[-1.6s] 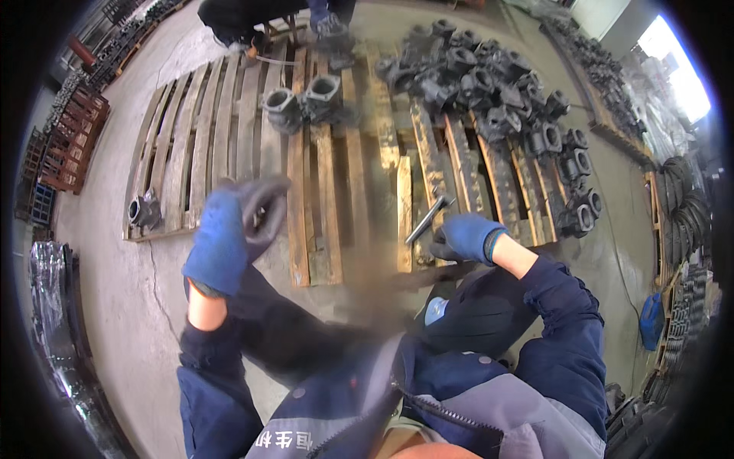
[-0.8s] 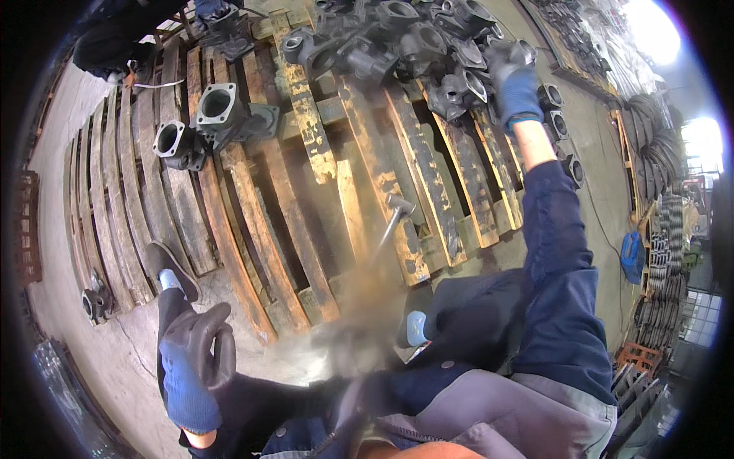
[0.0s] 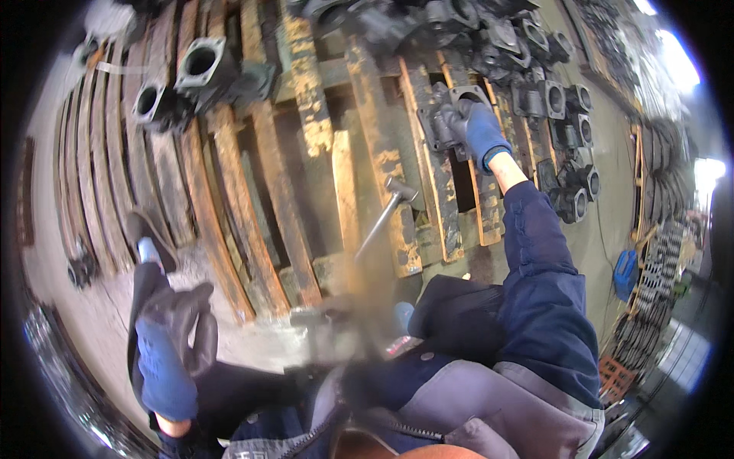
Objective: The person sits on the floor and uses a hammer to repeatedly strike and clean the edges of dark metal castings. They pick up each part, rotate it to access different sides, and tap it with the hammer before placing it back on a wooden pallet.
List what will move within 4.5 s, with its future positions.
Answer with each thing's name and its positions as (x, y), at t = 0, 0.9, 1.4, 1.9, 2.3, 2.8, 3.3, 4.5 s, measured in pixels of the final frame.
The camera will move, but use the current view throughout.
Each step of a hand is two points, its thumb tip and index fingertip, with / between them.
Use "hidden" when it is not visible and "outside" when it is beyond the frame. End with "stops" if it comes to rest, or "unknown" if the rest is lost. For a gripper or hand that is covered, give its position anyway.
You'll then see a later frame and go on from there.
dark metal flanged casting: (451, 122) (264, 264) (289, 278) (323, 253) (326, 258) (302, 246) (293, 275) (275, 318)
left hand: (196, 312)/(201, 290) (147, 306)/(136, 290) (209, 271)/(213, 268) (276, 277)/(274, 272) (281, 275)/(279, 278) (261, 247)/(280, 239) (246, 280)/(230, 250) (242, 297)/(225, 278)
right hand: (454, 110)/(461, 106) (275, 215)/(275, 212) (298, 304)/(305, 289) (355, 253)/(353, 246) (355, 255)/(356, 245) (337, 230)/(350, 223) (352, 242)/(344, 248) (353, 309)/(341, 265)

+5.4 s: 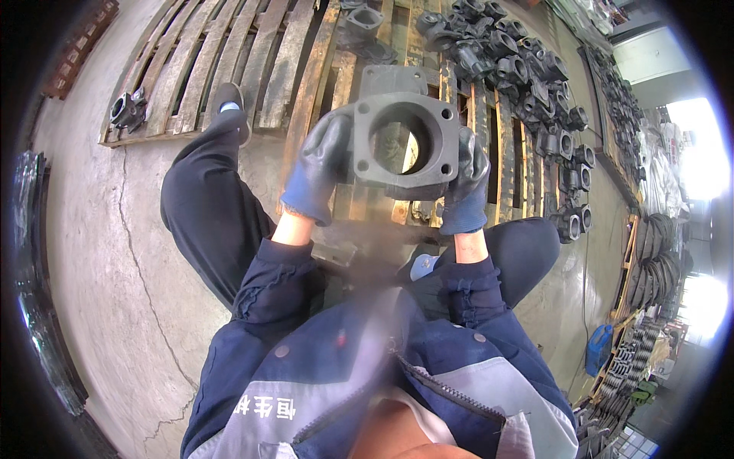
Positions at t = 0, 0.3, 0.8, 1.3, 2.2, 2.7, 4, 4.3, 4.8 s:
dark metal flanged casting: (401, 135) (402, 132) (389, 126) (348, 143) (384, 152) (361, 183) (350, 162) (364, 169) (360, 181)
steel hammer: (438, 173) (438, 173) (438, 173) (438, 173) (438, 173) (438, 173) (446, 173) (440, 140) (395, 176)
left hand: (343, 138)/(348, 113) (319, 114)/(356, 128) (313, 129)/(329, 122) (345, 164)/(345, 136) (320, 129)/(351, 141) (327, 143)/(332, 158) (333, 167)/(331, 158) (349, 175)/(345, 164) (343, 181)/(344, 178)
right hand: (455, 144)/(449, 129) (443, 160)/(458, 127) (445, 145)/(442, 122) (361, 189)/(389, 144) (425, 140)/(418, 140) (402, 173)/(395, 177) (433, 175)/(431, 180) (444, 151)/(430, 148) (393, 194)/(379, 203)

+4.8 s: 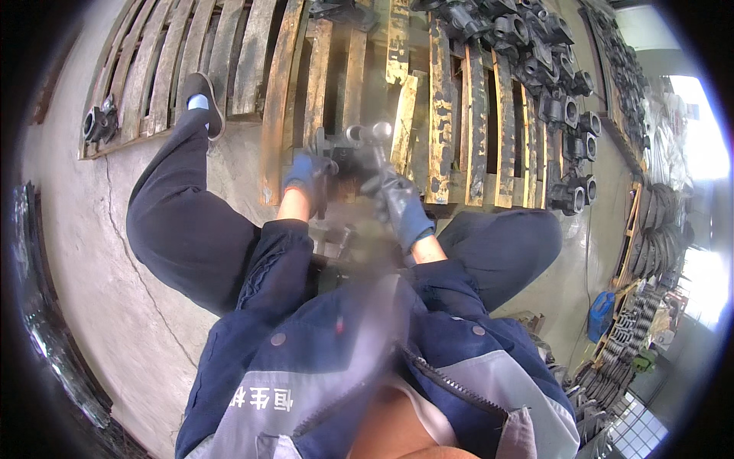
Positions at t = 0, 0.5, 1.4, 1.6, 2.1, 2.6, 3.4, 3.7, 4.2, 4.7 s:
steel hammer: (382, 158) (371, 170) (374, 158) (367, 154) (364, 159) (370, 153) (386, 153) (442, 108) (396, 102) (390, 95)
right hand: (383, 174)/(368, 185) (376, 178)/(371, 187) (369, 175)/(365, 180) (372, 178)/(368, 183) (372, 172)/(368, 188) (375, 158)/(365, 190) (381, 167)/(378, 171) (422, 116)/(409, 106) (387, 92)/(372, 99) (379, 74)/(362, 85)

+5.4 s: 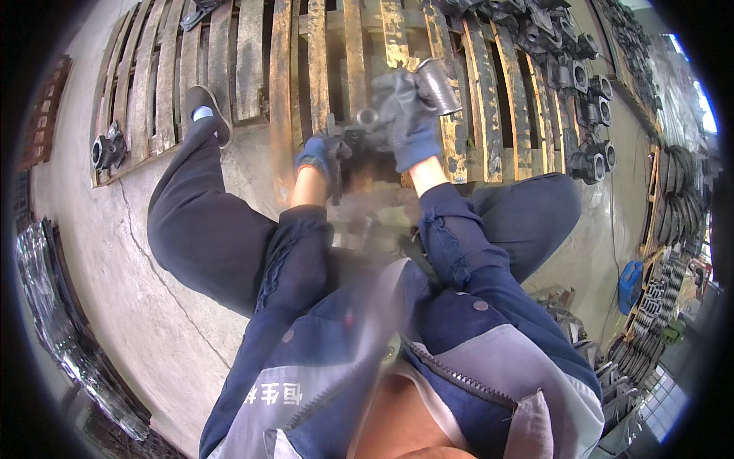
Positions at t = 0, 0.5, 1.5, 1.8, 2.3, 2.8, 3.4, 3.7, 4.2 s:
dark metal flanged casting: (360, 138) (370, 136) (364, 137) (364, 137) (373, 134) (335, 116) (335, 120) (327, 116) (331, 111)
steel hammer: (421, 94) (449, 100) (416, 98) (412, 95) (487, 136) (448, 147) (430, 150) stops
left hand: (346, 152)/(344, 149) (351, 142)/(347, 138) (350, 135)/(343, 140) (352, 143)/(348, 144) (371, 138)/(363, 132) (337, 130)/(336, 116) (323, 142)/(302, 124) (353, 124)/(338, 110) (343, 101)/(331, 100)
right hand: (392, 86)/(386, 88) (416, 85)/(405, 92) (382, 90)/(376, 90) (376, 88)/(368, 91) (464, 114)/(447, 114) (430, 123)/(419, 132) (406, 142)/(405, 138) (405, 139)/(405, 138) (407, 144)/(401, 143)

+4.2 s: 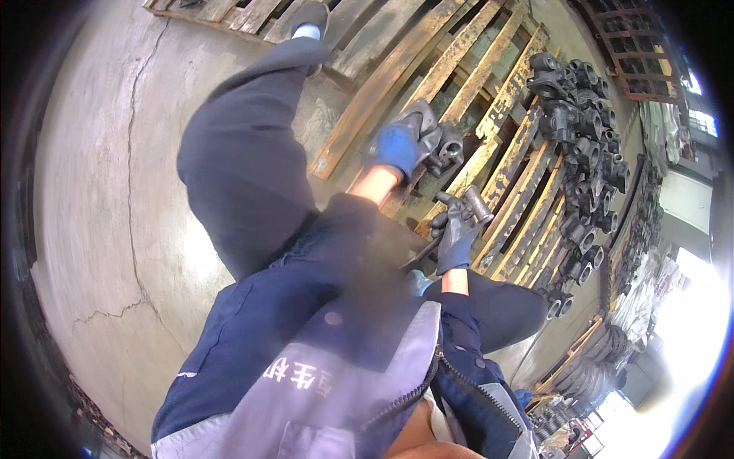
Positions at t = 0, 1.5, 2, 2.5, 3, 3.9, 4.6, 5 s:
dark metal flanged casting: (424, 138) (408, 146) stops
steel hammer: (459, 221) hidden hidden (428, 235) (417, 250) hidden hidden hidden
bolt-shaped steel chisel: hidden hidden hidden (348, 104) (346, 129) (363, 143) (349, 132) (347, 134)
left hand: (434, 135)/(422, 124) (364, 250)/(362, 246) (417, 197)/(431, 169) (353, 98)/(353, 96) (376, 126)/(369, 120) (384, 149)/(387, 139) (373, 135)/(377, 129) (373, 134)/(376, 129)
right hand: (448, 205)/(443, 199) (420, 208)/(428, 192) (426, 217)/(422, 207) (416, 213)/(408, 218) (415, 240)/(409, 244) (410, 234)/(409, 235) (421, 228)/(426, 233) (416, 228)/(421, 234)

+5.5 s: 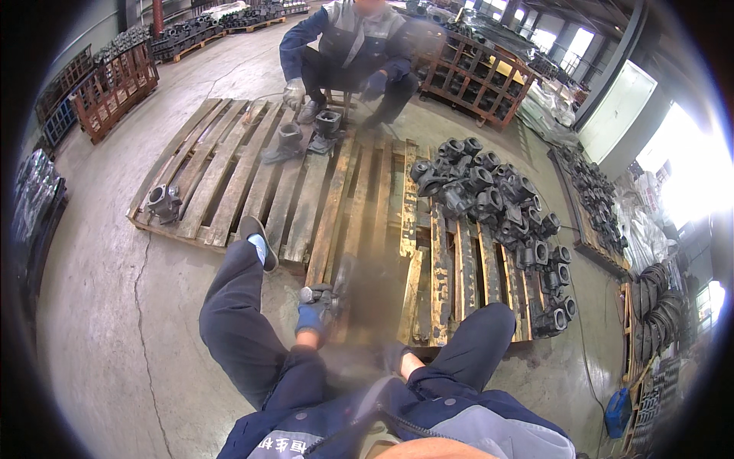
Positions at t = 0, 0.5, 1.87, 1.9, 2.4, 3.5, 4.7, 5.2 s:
bolt-shaped steel chisel: (312, 298) (312, 299) (322, 286) (317, 285) (332, 284) (329, 286) (325, 283) (339, 291)
left hand: (326, 290)/(329, 286) (324, 290)/(328, 288) (322, 284)/(321, 282) (320, 284)/(321, 282) (340, 285)/(335, 284) (335, 289)/(331, 285) (326, 282)/(329, 281) (340, 295)/(336, 291)
right hand: (411, 353)/(420, 356) (406, 361)/(414, 363) (363, 295)/(364, 302) (365, 296)/(366, 302) (366, 301)/(366, 311) (366, 305)/(368, 312) (357, 300)/(365, 308) (364, 328)/(364, 324)

